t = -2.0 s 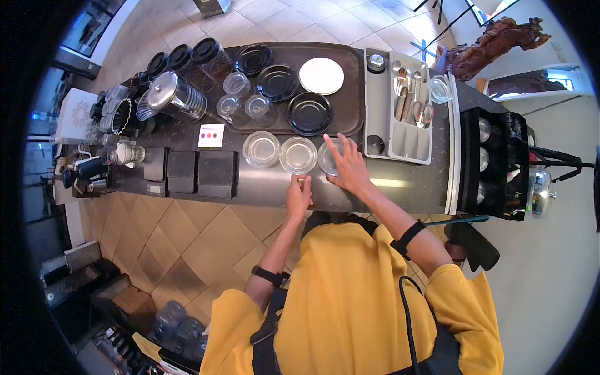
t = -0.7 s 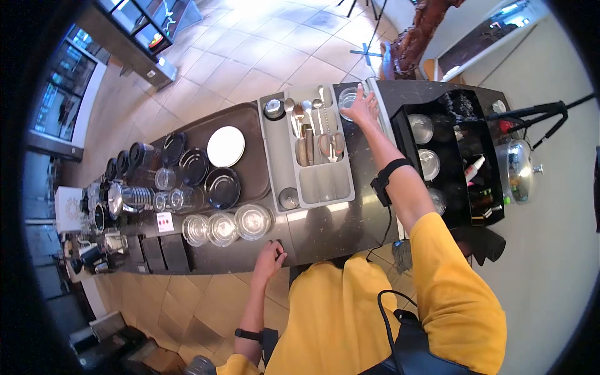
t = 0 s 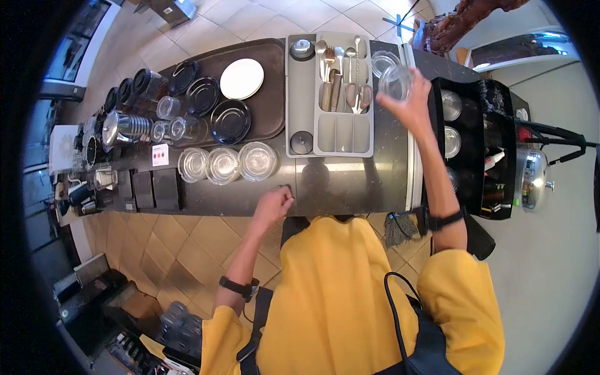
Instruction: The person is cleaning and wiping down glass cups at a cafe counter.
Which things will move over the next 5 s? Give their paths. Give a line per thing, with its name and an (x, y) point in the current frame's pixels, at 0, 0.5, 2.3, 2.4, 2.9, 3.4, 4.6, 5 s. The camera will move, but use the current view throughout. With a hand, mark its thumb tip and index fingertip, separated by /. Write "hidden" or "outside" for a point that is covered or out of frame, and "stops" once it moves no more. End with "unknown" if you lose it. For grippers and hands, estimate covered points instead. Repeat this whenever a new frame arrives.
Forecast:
clear glass ashtray: (396, 83) (317, 197) (324, 179) (329, 180) (315, 183) (315, 187) hidden hidden
clear glass ashtray: (383, 64) (383, 64) (451, 154) (440, 182) (305, 203) (312, 179) stops
left hand: (292, 202)/(288, 199) (390, 140)/(395, 123) (454, 178)/(476, 140) (441, 208)/(464, 168) (318, 223)/(311, 192) (321, 202)/(318, 168) (317, 201)/(313, 165) (318, 199)/(313, 163)
right hand: (379, 99)/(411, 68) (320, 218)/(317, 178) (324, 190)/(323, 164) (329, 199)/(330, 170) (317, 200)/(323, 166) (317, 200)/(335, 164) (312, 199)/(321, 167) (314, 198)/(320, 166)

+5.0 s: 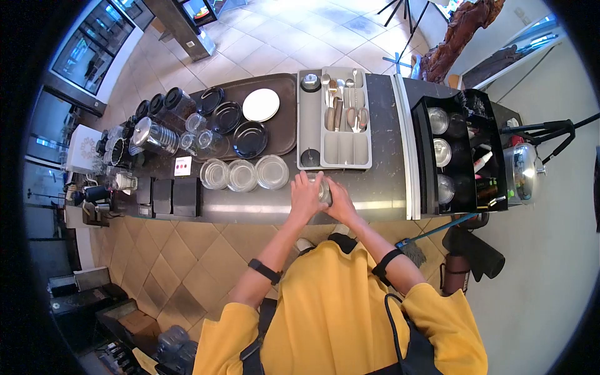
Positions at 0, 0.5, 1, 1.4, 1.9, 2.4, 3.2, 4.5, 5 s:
left hand: (324, 206)/(320, 173) (324, 205)/(319, 172) (327, 201)/(323, 171) (328, 202)/(330, 185) (298, 212)/(305, 206) (298, 256)/(305, 255) (302, 354)/(303, 351) outside outside
right hand: (321, 207)/(326, 176) (323, 207)/(325, 176) (326, 207)/(325, 176) (323, 206)/(326, 175) (330, 212)/(341, 187) (333, 300)/(342, 296) (234, 338)/(234, 336) outside outside

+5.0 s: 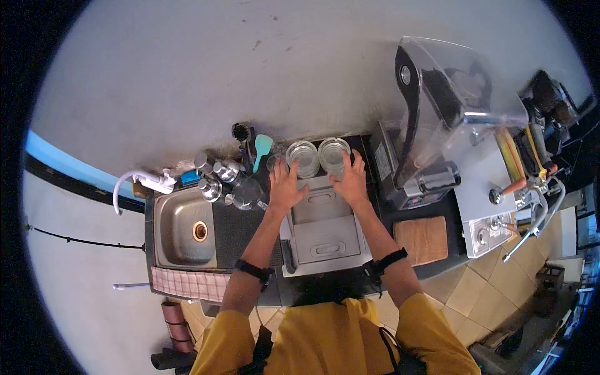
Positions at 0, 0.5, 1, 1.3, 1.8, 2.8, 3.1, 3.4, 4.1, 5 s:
clear glass ashtray: (302, 157) (303, 155) (305, 155) (309, 149) (267, 237) outside outside outside outside outside
clear glass ashtray: (334, 155) (332, 152) (334, 151) (340, 146) (318, 202) outside outside outside outside outside
left hand: (306, 187)/(296, 159) (313, 170)/(303, 139) (316, 169)/(308, 137) (319, 165)/(307, 130) (285, 251)/(251, 221) outside outside outside outside outside
right hand: (331, 176)/(344, 150) (322, 166)/(340, 133) (321, 167)/(338, 132) (328, 157)/(352, 126) (313, 218)/(316, 184) outside outside outside outside outside

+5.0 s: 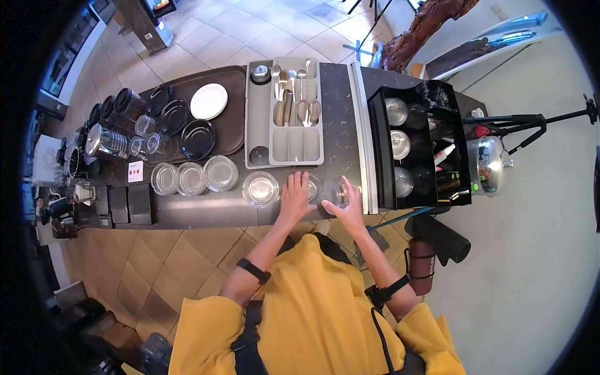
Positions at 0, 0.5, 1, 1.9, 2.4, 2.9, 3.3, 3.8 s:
clear glass ashtray: (337, 194) (316, 189) (304, 188) (306, 187) (307, 184) (305, 184) (301, 185) (300, 187)
left hand: (313, 205)/(306, 171) (307, 206)/(291, 176) unknown
right hand: (322, 204)/(344, 176) (308, 204)/(324, 169) (299, 204)/(308, 170) (297, 204)/(307, 168) (299, 202)/(320, 164) (300, 202)/(322, 166) (294, 202)/(315, 167) (290, 202)/(314, 170)

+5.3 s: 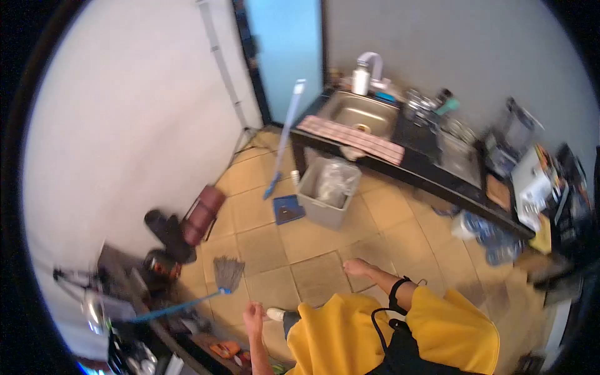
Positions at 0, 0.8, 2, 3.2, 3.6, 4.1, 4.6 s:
clear glass ashtray: (453, 128) (453, 128) (458, 127) (471, 132) (443, 132) (388, 213) (319, 331)
clear glass ashtray: (468, 136) (468, 136) (470, 133) (481, 127) (459, 138) (401, 171) (316, 275)
left hand: (258, 304)/(261, 307) (339, 211)/(338, 213) (459, 137)/(462, 123) (470, 137)/(470, 120) (451, 141)/(440, 121) (395, 235)/(361, 230) (327, 320)/(295, 340)
right hand: (343, 272)/(342, 267) (425, 231)/(425, 234) (468, 139)/(477, 131) (479, 127)/(488, 127) (468, 131)/(457, 131) (407, 181)/(377, 177) (323, 280)/(288, 274)

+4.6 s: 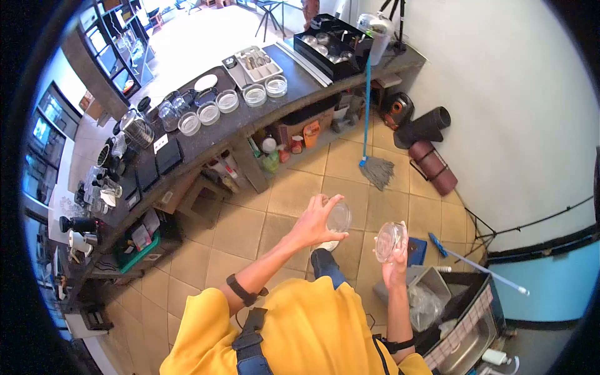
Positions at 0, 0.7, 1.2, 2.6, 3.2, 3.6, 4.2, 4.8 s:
clear glass ashtray: (337, 217) (323, 87) (303, 70) (294, 75) (291, 72) hidden hidden hidden
clear glass ashtray: (390, 241) (359, 106) (329, 64) (304, 54) (293, 64) stops
left hand: (343, 230)/(339, 191) (336, 102)/(325, 81) (314, 81)/(305, 66) (305, 85)/(297, 70) (302, 85)/(302, 83) (303, 91)/(296, 86) (301, 97)/(289, 91) (303, 102)/(301, 101)
right hand: (395, 243)/(401, 217) (366, 111)/(370, 102) (327, 66)/(335, 60) (302, 60)/(310, 50) (293, 75)/(295, 57) (293, 81)/(290, 63) (290, 82)/(289, 63) (302, 85)/(308, 63)

